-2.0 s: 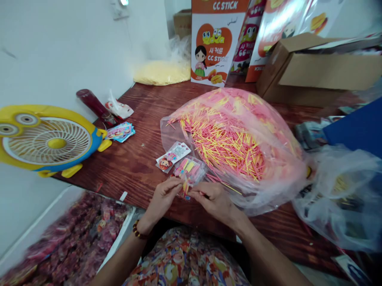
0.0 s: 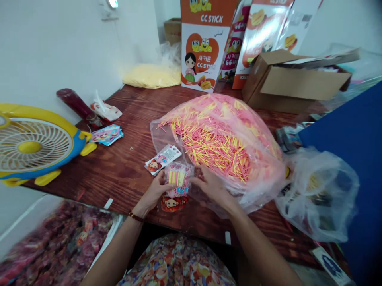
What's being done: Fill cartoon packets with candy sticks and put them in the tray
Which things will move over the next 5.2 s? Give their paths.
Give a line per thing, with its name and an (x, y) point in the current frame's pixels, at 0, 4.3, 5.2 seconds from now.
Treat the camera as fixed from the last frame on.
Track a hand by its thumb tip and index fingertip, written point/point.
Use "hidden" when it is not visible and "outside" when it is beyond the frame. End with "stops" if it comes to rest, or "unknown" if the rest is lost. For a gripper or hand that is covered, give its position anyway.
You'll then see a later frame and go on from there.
right hand: (190, 176)/(193, 168) (166, 219)/(164, 214) (194, 200)/(189, 198)

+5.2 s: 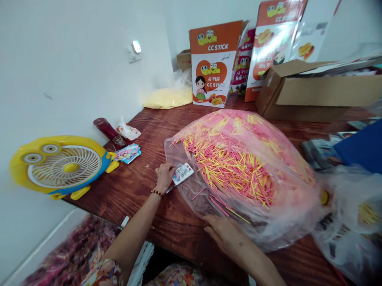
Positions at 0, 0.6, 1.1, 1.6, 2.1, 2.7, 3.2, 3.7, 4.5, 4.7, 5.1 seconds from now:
clear cartoon girl packet: (178, 176) (179, 183) (208, 207) (215, 213) (261, 242) (277, 252) (267, 230) (254, 228) (222, 225) (220, 224) (214, 218)
bunch of pink candy sticks: hidden hidden hidden hidden hidden hidden hidden hidden hidden (280, 193) (263, 187)
left hand: (175, 167)/(175, 170) (185, 174)/(183, 177) (218, 197)/(215, 199) (234, 204)/(230, 211) (274, 231)/(273, 234) (289, 244)/(286, 247) (276, 220)/(277, 225) (263, 221)/(263, 225) (227, 210)/(228, 211) (225, 209)/(226, 210) (217, 203)/(217, 202)
right hand: (209, 227)/(203, 224) (206, 188)/(202, 183) (222, 191)/(224, 197) (257, 181)/(253, 190) (290, 192)/(280, 191) (283, 192)/(275, 193) (285, 201)/(285, 203) (278, 199)/(280, 197) (278, 192)/(276, 196) (276, 191)/(275, 196) (260, 187)/(253, 186)

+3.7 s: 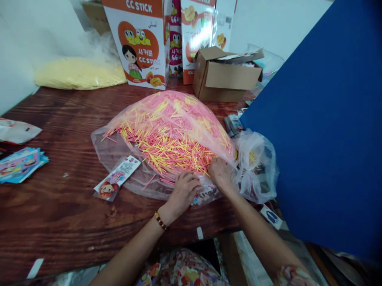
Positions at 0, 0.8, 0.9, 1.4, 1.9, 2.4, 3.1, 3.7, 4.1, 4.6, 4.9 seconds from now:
clear cartoon girl packet: (196, 195) (168, 205) (166, 205) (162, 202) (147, 208) (142, 208) (147, 208) (155, 206) (156, 205) (158, 194) (158, 184)
bunch of pink candy sticks: hidden hidden (212, 160) (198, 159) (192, 160) hidden hidden (185, 161) (173, 167) (163, 176) (159, 178)
left hand: (201, 187)/(202, 189) (172, 191)/(174, 191) (170, 191)/(172, 190) (161, 188)/(163, 187) (151, 189)/(154, 189) (143, 191)/(145, 189) (147, 192)/(149, 190) (155, 190)/(160, 190) (157, 189)/(162, 189) (158, 182)/(159, 179) (151, 176)/(156, 174)
right hand: (212, 164)/(213, 163) (211, 159)/(211, 163) (210, 159)/(210, 163) (194, 160)/(191, 161) (184, 164)/(185, 166) (188, 185)/(182, 183) (187, 168)/(185, 168) (179, 161)/(178, 158) (166, 167)/(164, 164) (162, 166)/(155, 156) (161, 177)/(157, 169)

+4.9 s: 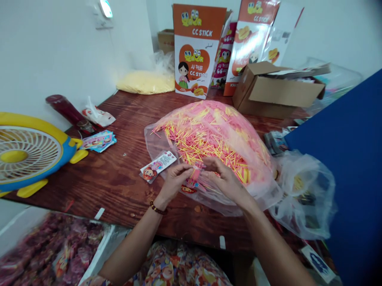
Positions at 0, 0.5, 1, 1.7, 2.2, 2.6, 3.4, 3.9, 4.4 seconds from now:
clear cartoon girl packet: (192, 180) (187, 179) (192, 172) (199, 172) stops
clear cartoon girl packet: hidden hidden hidden hidden (157, 165) (168, 169) (199, 181) (185, 185) (188, 192)
bunch of pink candy sticks: (195, 175) (184, 174) (189, 170) (188, 169) (188, 169) (188, 169) hidden hidden hidden
bunch of pink and yellow candy sticks: hidden hidden hidden hidden hidden hidden (224, 176) (240, 172) hidden
left hand: (192, 170)/(195, 169) (182, 168)/(185, 170) (182, 182)/(185, 171) (161, 160)/(156, 156) (160, 156)/(158, 154) unknown
right hand: (202, 173)/(198, 165) (194, 168)/(194, 171) (200, 162)/(199, 163) (245, 174)/(244, 176) (243, 175)/(241, 174) (241, 176)/(239, 176) (220, 179)/(220, 183) (233, 175)/(233, 179) (243, 182)/(238, 180)

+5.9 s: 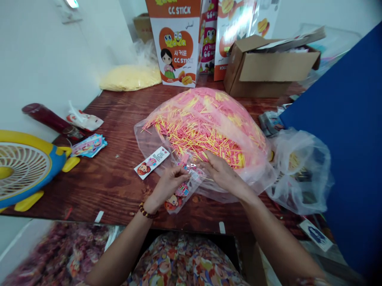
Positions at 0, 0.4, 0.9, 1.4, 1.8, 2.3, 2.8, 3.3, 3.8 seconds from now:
clear cartoon girl packet: (181, 193) (179, 197) (185, 190) (184, 187) (185, 183) (184, 170) (178, 176) (184, 169) (182, 171)
bunch of pink and yellow candy sticks: (204, 157) (197, 164) (215, 153) (200, 159) (192, 167) (186, 167) (180, 171) (186, 165) (185, 165)
left hand: (192, 176)/(188, 180) (191, 178)/(188, 184) (191, 177)/(191, 184) (190, 173)/(191, 177) (189, 170)/(192, 171) (183, 166)/(188, 163) (176, 166)/(180, 163) (181, 169)/(180, 158) (157, 157)/(155, 152)
right hand: (199, 164)/(199, 166) (196, 171)/(195, 171) (212, 150)/(209, 149) (194, 155)/(190, 156) (197, 152)/(188, 151) (194, 164)/(195, 168) (190, 162)/(191, 168) (240, 157)/(238, 160) (236, 161)/(239, 160)

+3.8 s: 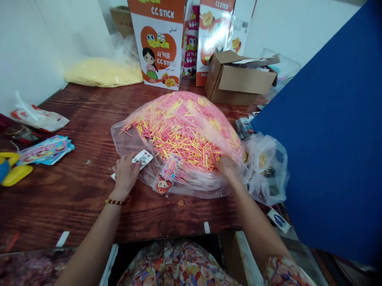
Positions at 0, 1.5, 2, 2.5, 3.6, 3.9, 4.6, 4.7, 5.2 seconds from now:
clear cartoon girl packet: (133, 166) (137, 165) (179, 175) (181, 176) (173, 184) (173, 185) (175, 196) (176, 196) (161, 204)
bunch of pink and yellow candy sticks: hidden (208, 168) (191, 191) (205, 162) (213, 164) (216, 165) (189, 169) (188, 169) hidden
left hand: (139, 161)/(137, 155) (142, 154)/(138, 153) (185, 163)/(181, 162) (184, 165)/(179, 164) (175, 175)/(172, 176) (174, 176)/(170, 177) (183, 180)/(180, 186) (182, 181)/(179, 187) (161, 190)/(164, 188)
right hand: (218, 163)/(220, 161) (202, 167)/(203, 166) (181, 185)/(183, 186) (204, 168)/(203, 172) (216, 162)/(215, 164) (210, 165)/(210, 165) (188, 175)/(188, 175) (186, 175)/(185, 175) (177, 184)/(175, 188)

